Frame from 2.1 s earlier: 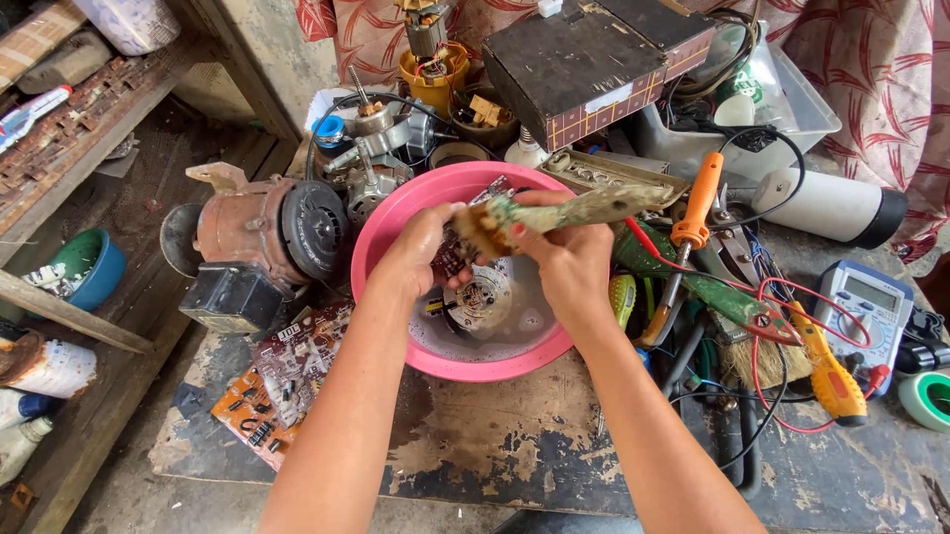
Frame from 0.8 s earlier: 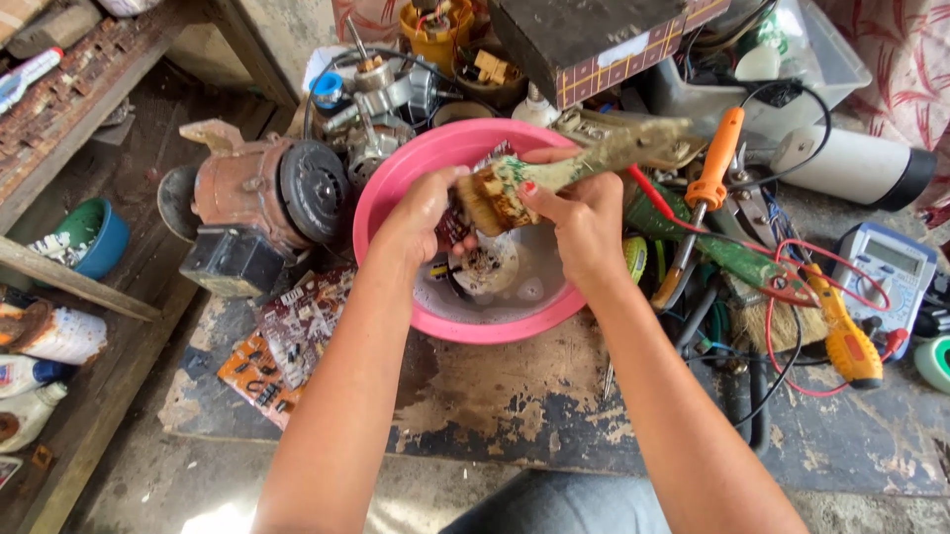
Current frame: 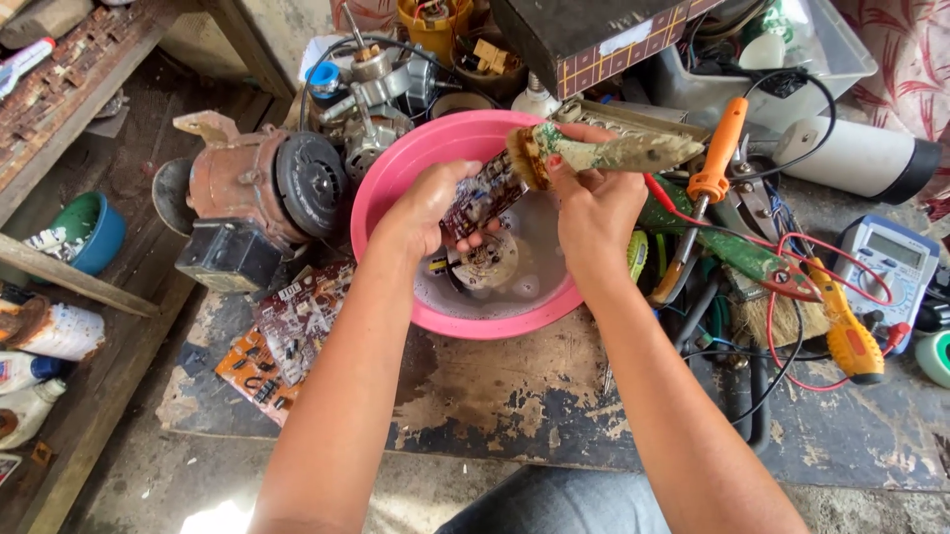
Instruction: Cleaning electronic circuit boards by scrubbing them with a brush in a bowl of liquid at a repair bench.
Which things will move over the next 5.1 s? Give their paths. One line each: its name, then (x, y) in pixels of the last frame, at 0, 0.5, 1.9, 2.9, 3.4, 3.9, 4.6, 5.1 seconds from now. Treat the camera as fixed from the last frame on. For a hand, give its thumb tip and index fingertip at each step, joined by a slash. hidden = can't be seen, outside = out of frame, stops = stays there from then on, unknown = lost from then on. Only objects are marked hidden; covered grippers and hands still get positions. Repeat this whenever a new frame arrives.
right hand: (558, 157)/(558, 131) (556, 168)/(557, 141) (552, 164)/(552, 134) (553, 175)/(555, 207) (551, 153)/(560, 134) (562, 175)/(563, 151) (540, 158)/(541, 136) (539, 164)/(542, 136)

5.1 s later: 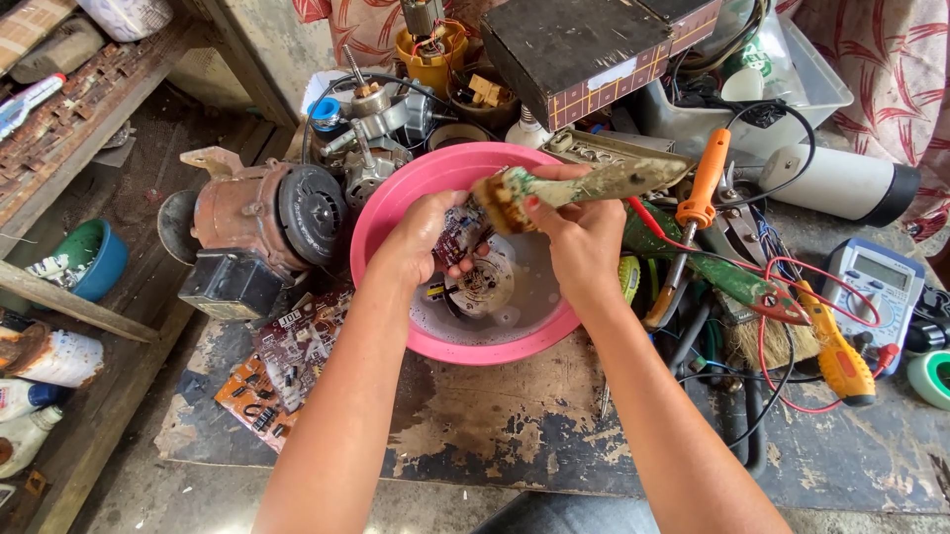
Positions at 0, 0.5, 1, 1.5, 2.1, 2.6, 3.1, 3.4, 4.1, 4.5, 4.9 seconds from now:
right hand: (532, 195)/(534, 169) (534, 190)/(538, 167) (527, 192)/(529, 171) (514, 205)/(520, 182) (522, 199)/(527, 176) (515, 203)/(521, 175) (531, 192)/(533, 170) (522, 201)/(530, 176) (528, 192)/(530, 173) (512, 213)/(522, 182) (535, 192)/(540, 165)

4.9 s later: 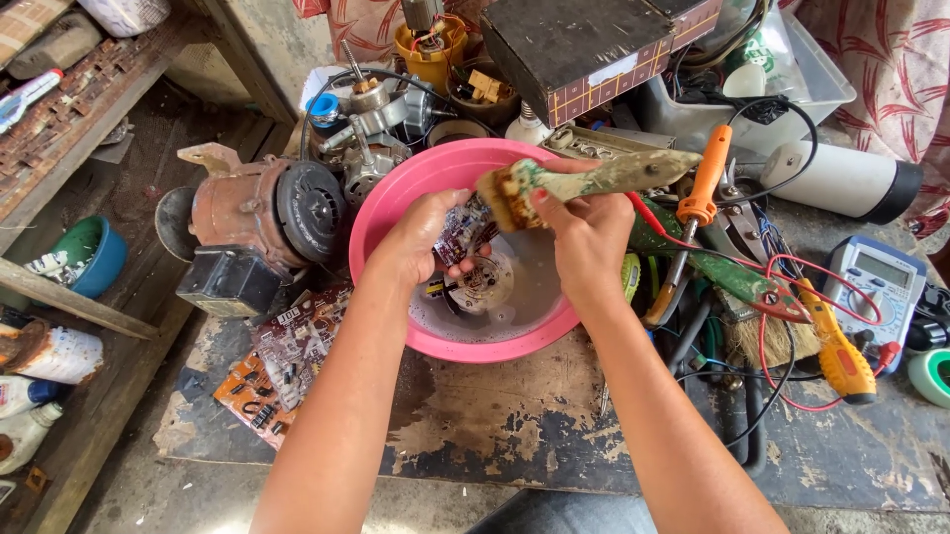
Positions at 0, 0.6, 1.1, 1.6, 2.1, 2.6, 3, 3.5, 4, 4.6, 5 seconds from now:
worn paintbrush with green-stained handle: (579, 182) (563, 194) (553, 196) (547, 198) (548, 197) (552, 198) (545, 202) (546, 201) (545, 201) (565, 189) (549, 200)
dark red circuit board: (468, 227) (468, 219) (469, 216) (472, 213) (470, 211) (474, 210) (473, 208) (473, 207) (472, 207) (467, 216) (473, 211)
left hand: (473, 191)/(481, 219) (466, 186)/(473, 214) (460, 190)/(468, 217) (463, 192)/(469, 218) (449, 191)/(457, 214) (446, 193)/(445, 207) (458, 189)/(460, 209) (463, 186)/(463, 205) (463, 189)/(466, 209) (446, 187)/(451, 208) (457, 189)/(460, 207)
right hand: (536, 188)/(541, 161) (512, 204)/(519, 178) (505, 206)/(511, 177) (502, 215)/(511, 188) (510, 201)/(514, 173) (508, 211)/(514, 181) (514, 200)/(521, 173) stops

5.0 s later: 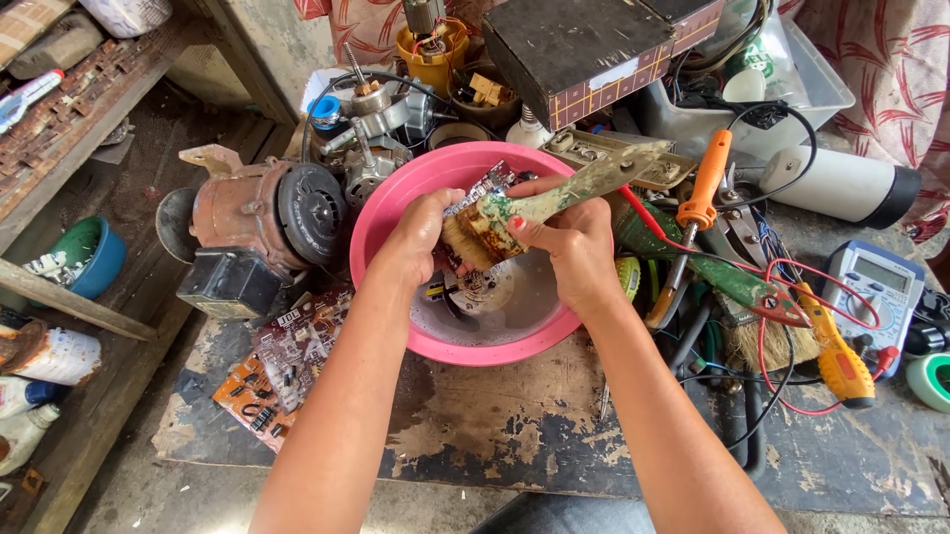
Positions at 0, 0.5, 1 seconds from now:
right hand: (516, 204)/(523, 179) (514, 222)/(518, 195) (510, 224)/(517, 194)

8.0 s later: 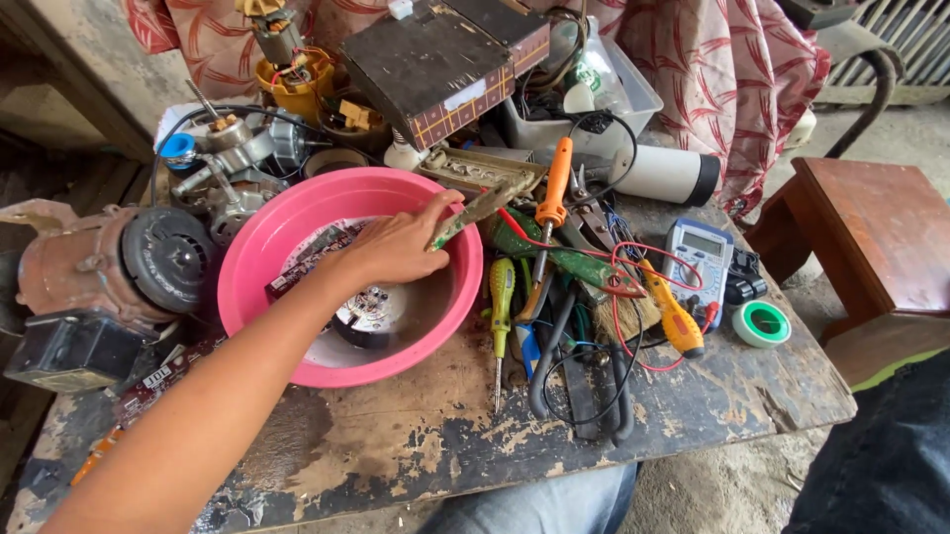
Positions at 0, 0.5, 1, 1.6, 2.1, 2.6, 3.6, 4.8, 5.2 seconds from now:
worn paintbrush with green-stained handle: (463, 220) (432, 211) (336, 194) (418, 197) (405, 203) (407, 201) (389, 216) (403, 205) (394, 220)
dark red circuit board: (315, 258) (315, 258) (315, 258) (315, 258) (325, 266) (323, 237) (336, 250) (326, 261) (331, 261)
round white and black motor part: (371, 310) (371, 310) (371, 310) (371, 310) (392, 288) (374, 276) stops
left hand: (444, 262)/(452, 203) (438, 239)/(427, 240) (361, 191)/(379, 193) (352, 233)/(351, 198) (382, 265)/(353, 247) (333, 213)/(328, 202) (343, 219)/(342, 228) (327, 207)/(315, 218) (314, 213)/(307, 226)

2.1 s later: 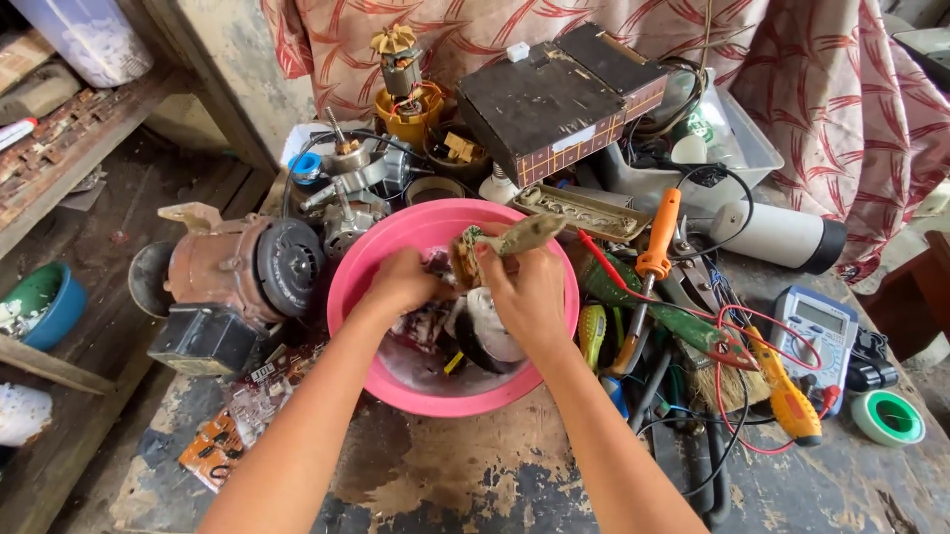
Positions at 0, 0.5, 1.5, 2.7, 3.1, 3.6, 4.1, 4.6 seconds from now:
worn paintbrush with green-stained handle: (505, 245) (508, 244) (491, 257) (504, 248) (497, 263) (510, 249) (539, 236) (520, 240)
dark red circuit board: (432, 301) (435, 273) (444, 287) (429, 294) (431, 294) (430, 290) (446, 287) (440, 291)
left hand: (467, 298)/(440, 276) (429, 243)/(424, 232) (436, 250)/(432, 257) (423, 237)/(407, 244) (410, 241)/(398, 250) (419, 242)/(408, 253) (423, 227)/(412, 248) (428, 292)/(424, 249)
right hand: (476, 250)/(480, 239) (489, 252)/(493, 236) (474, 263)/(469, 247) (487, 251)/(483, 238) (480, 256)/(474, 242) (494, 255)/(486, 243) (517, 243)/(511, 231) (506, 249)/(501, 240)

